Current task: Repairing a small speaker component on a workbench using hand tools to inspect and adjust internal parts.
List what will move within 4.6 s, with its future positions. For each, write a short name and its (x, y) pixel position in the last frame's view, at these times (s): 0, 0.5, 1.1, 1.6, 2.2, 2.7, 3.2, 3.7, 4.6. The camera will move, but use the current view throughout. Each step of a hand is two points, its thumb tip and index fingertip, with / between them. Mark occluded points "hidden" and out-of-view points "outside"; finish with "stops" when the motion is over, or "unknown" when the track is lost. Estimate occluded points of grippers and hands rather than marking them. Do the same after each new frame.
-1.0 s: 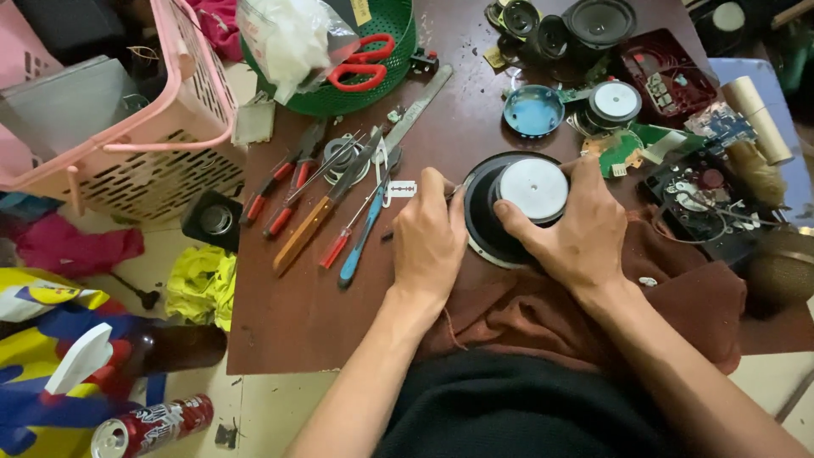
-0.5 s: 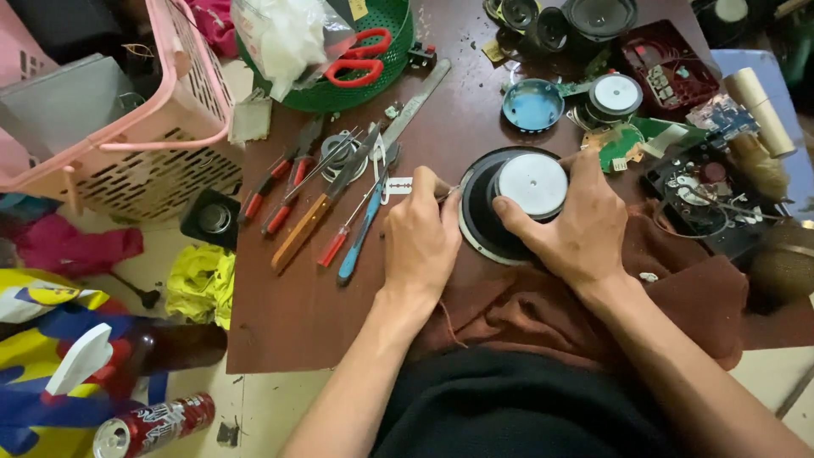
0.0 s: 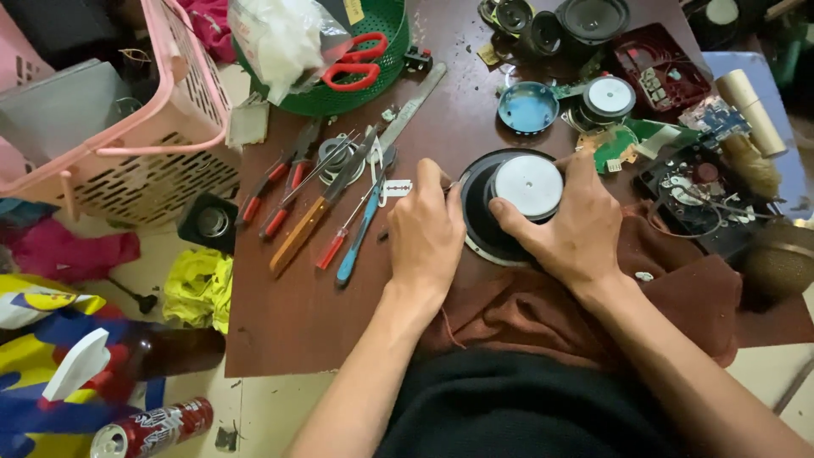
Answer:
left hand: (456, 188)/(445, 188) (458, 189)/(449, 188) (453, 193)/(445, 188) (452, 181)/(443, 178) (454, 174)/(447, 170) (451, 177)/(443, 171) (450, 182)/(442, 175) (452, 178)/(442, 175) (448, 177)/(432, 179)

